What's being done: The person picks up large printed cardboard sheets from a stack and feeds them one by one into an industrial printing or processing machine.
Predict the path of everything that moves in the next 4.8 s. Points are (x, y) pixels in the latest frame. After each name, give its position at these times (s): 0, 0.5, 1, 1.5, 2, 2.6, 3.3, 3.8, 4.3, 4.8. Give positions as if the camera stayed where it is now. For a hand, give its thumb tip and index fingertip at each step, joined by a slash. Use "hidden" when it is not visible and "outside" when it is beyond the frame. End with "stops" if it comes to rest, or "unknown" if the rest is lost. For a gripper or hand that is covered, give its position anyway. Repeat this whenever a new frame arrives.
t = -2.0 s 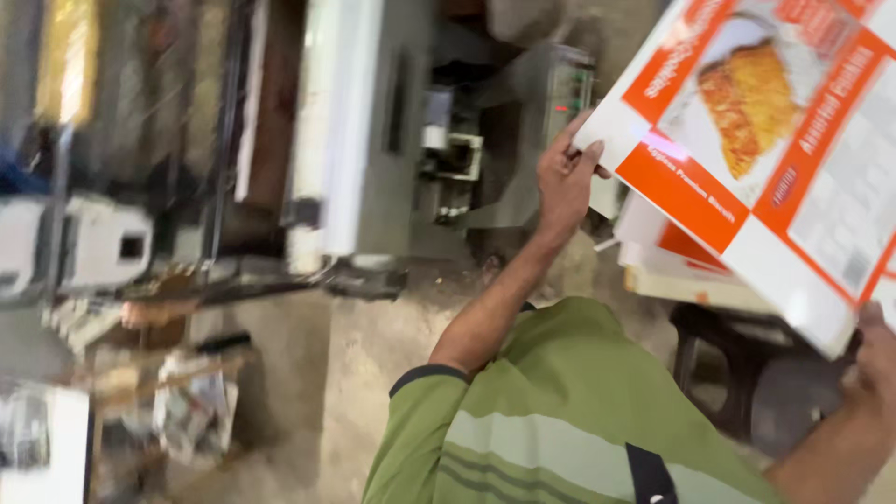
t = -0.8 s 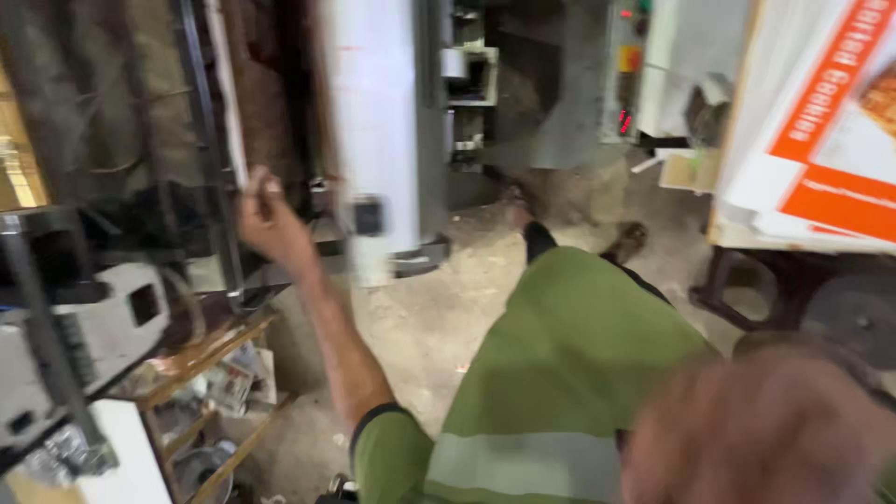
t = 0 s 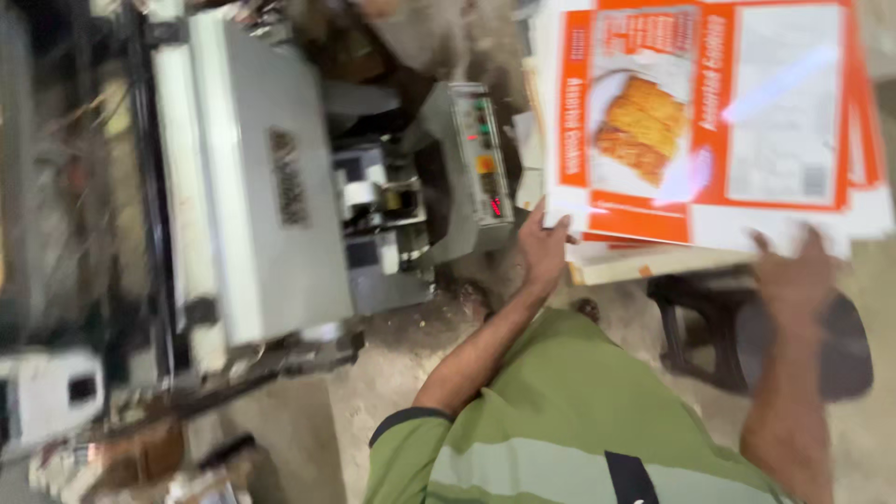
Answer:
printed cookie box sheet: (700, 119) (460, 126) (385, 186) hidden hidden (296, 202) hidden hidden hidden hidden
printed cookie box sheet: hidden (643, 184) (654, 163) (665, 141) (689, 98) (520, 124) (417, 197) (389, 198) (354, 199) (309, 200)
printed cookie box sheet: hidden hidden hidden hidden hidden (692, 199) (707, 166) (716, 146) (770, 136) (490, 143)
left hand: (570, 212)/(554, 185) (365, 243)/(353, 228) (336, 287)/(329, 279) (260, 244)/(263, 237) (565, 187)/(537, 162) (393, 217)/(375, 199) (344, 278)/(345, 277) (399, 213)/(395, 202) (613, 186)/(606, 172) (394, 231)/(371, 218)
right hand: (753, 240)/(808, 232) (562, 202)/(582, 169) (454, 240)/(459, 210) (582, 192)/(611, 160) (685, 195)/(725, 180) (629, 205)/(639, 183) (448, 226)/(456, 207) (728, 208)/(776, 193) (818, 254)/(882, 244) (617, 201)/(629, 174)

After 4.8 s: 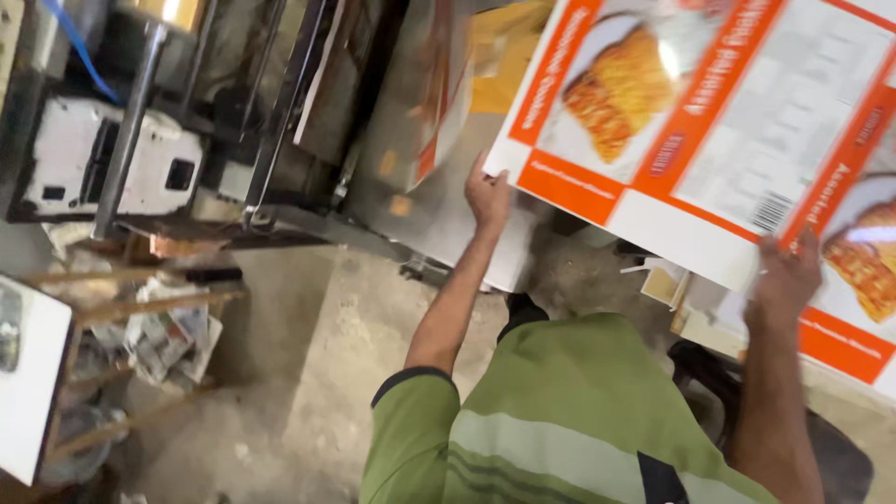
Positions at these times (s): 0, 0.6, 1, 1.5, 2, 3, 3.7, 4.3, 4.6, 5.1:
printed cookie box sheet: (686, 119) (527, 119) (510, 119) (486, 119) (455, 119) hidden hidden hidden hidden hidden
printed cookie box sheet: (854, 266) outside outside outside (835, 159) (460, 106) (460, 106) (460, 106) hidden hidden
printed cookie box sheet: hidden hidden hidden hidden (891, 300) (891, 300) outside (782, 120) (612, 124) (511, 91)
left hand: (506, 168)/(491, 145) (423, 200)/(419, 194) (437, 126)/(443, 109) (773, 240)/(762, 206) (624, 152)/(616, 111) (392, 147)/(392, 143) (787, 224)/(780, 193) (565, 165)/(558, 139) (477, 196)/(472, 181) (399, 188)/(398, 177)
right hand: (764, 239)/(792, 218) (591, 196)/(605, 178) (833, 261)/(895, 252) (894, 307)/outside (882, 305)/(889, 289) (637, 218)/(647, 191) outside (850, 257)/(868, 237) (674, 205)/(697, 186) (603, 199)/(578, 162)

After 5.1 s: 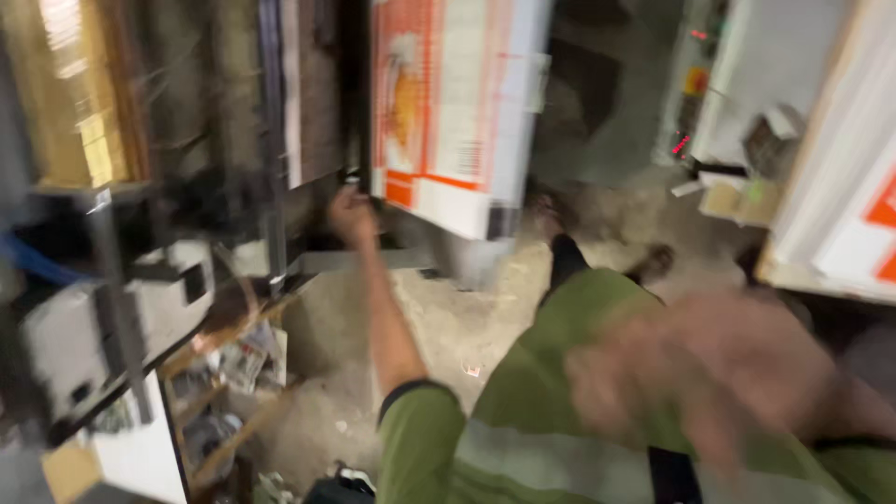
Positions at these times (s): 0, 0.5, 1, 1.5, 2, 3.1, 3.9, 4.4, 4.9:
printed cookie box sheet: (871, 231) (871, 231) outside (696, 64) (550, 96) hidden hidden hidden hidden
printed cookie box sheet: hidden hidden hidden outside hidden outside (616, 108) (424, 107) hidden
left hand: (358, 196)/(355, 180) (720, 198)/(715, 170) (848, 220)/(851, 185) (508, 186)/(499, 159) (424, 186)/(420, 179) outside (470, 201)/(463, 185) (347, 190)/(356, 197) (860, 245)/(841, 200)
right hand: (594, 326)/(557, 261) outside outside (802, 215)/(851, 186) (631, 198)/(651, 186) outside (715, 191)/(737, 162) (667, 209)/(670, 168) outside

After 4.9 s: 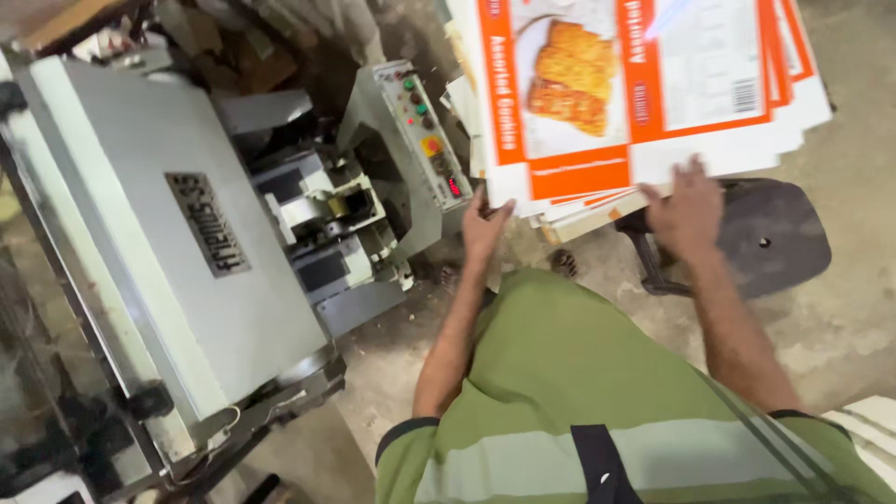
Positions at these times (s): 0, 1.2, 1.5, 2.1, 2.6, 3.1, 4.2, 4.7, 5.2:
printed cookie box sheet: (630, 91) (335, 211) (304, 258) hidden hidden (233, 221) hidden hidden hidden
printed cookie box sheet: hidden (477, 219) (477, 219) (640, 19) (573, 98) (361, 155) hidden hidden (234, 239)
printed cookie box sheet: hidden hidden hidden hidden (533, 230) (533, 230) (614, 69) (690, 49) (407, 135)
left hand: (511, 203)/(486, 182) (318, 319)/(306, 312) (274, 350)/(268, 346) (479, 195)/(470, 187) (456, 195)/(435, 173) (326, 282)/(308, 272) (408, 215)/(403, 208) (538, 161)/(527, 140) (342, 270)/(317, 260)
right hand: (643, 187)/(681, 165) (430, 226)/(432, 202) (367, 284)/(362, 265) (643, 171)/(682, 146) (697, 169)/(740, 146) (484, 175)/(482, 147) (664, 151)/(703, 127) (751, 171)/(819, 147) (534, 176)/(537, 140)

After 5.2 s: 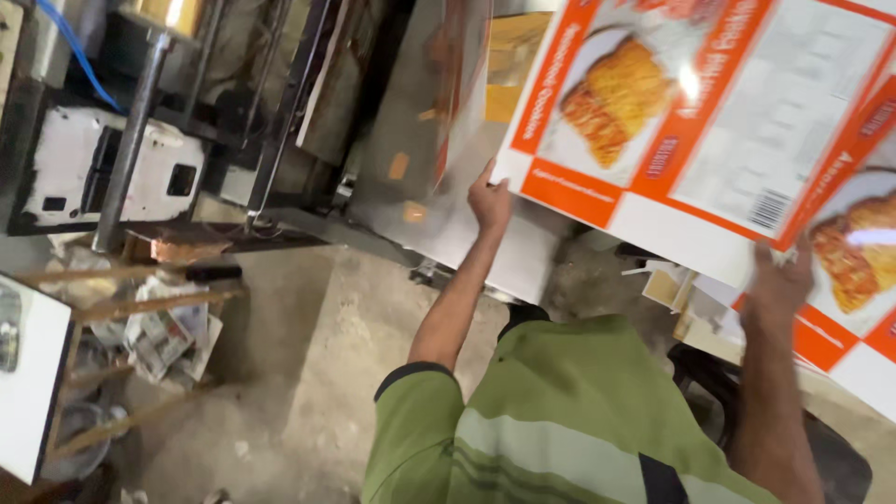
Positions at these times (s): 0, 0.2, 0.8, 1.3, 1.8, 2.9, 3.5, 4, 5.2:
printed cookie box sheet: (693, 119) (590, 112) (429, 108) hidden hidden hidden hidden hidden hidden
printed cookie box sheet: (847, 266) (847, 266) (847, 266) outside (849, 187) (493, 95) hidden hidden hidden
printed cookie box sheet: hidden hidden hidden hidden hidden (827, 210) outside outside hidden
left hand: (505, 179)/(495, 155) (459, 191)/(455, 174) (363, 167)/(362, 155) (727, 243)/(707, 207) (677, 172)/(678, 139) (420, 147)/(417, 130) (741, 261)/(731, 233) (713, 180)/(712, 140) (394, 157)/(390, 145)
right hand: (756, 241)/(789, 215) (649, 205)/(674, 185) (594, 188)/(599, 165) (848, 331)/(895, 343) (889, 343)/outside (615, 171)/(629, 146) (824, 309)/(880, 313) outside (646, 192)/(650, 167)

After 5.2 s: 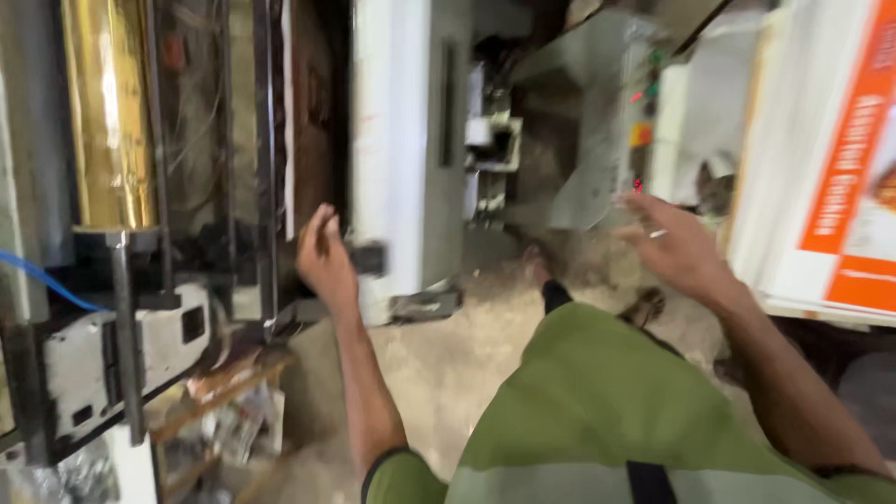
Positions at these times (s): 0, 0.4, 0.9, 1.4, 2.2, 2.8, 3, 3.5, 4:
printed cookie box sheet: (847, 175) outside outside (621, 151) hidden hidden hidden (449, 102) hidden
printed cookie box sheet: hidden hidden (880, 354) (880, 354) (880, 354) outside outside (645, 138) (495, 155)
left hand: (346, 232)/(340, 219) (683, 241)/(663, 232) (758, 251)/(753, 223) (470, 230)/(466, 214) (403, 186)/(403, 171) (761, 228)/(746, 198) (764, 198)/(756, 165) (485, 209)/(477, 191) (402, 224)/(400, 222)
right hand: (632, 238)/(632, 205) (894, 310)/outside outside (720, 246)/(748, 217) (795, 342)/(782, 331) outside outside (739, 210)/(772, 184) (571, 225)/(583, 199)

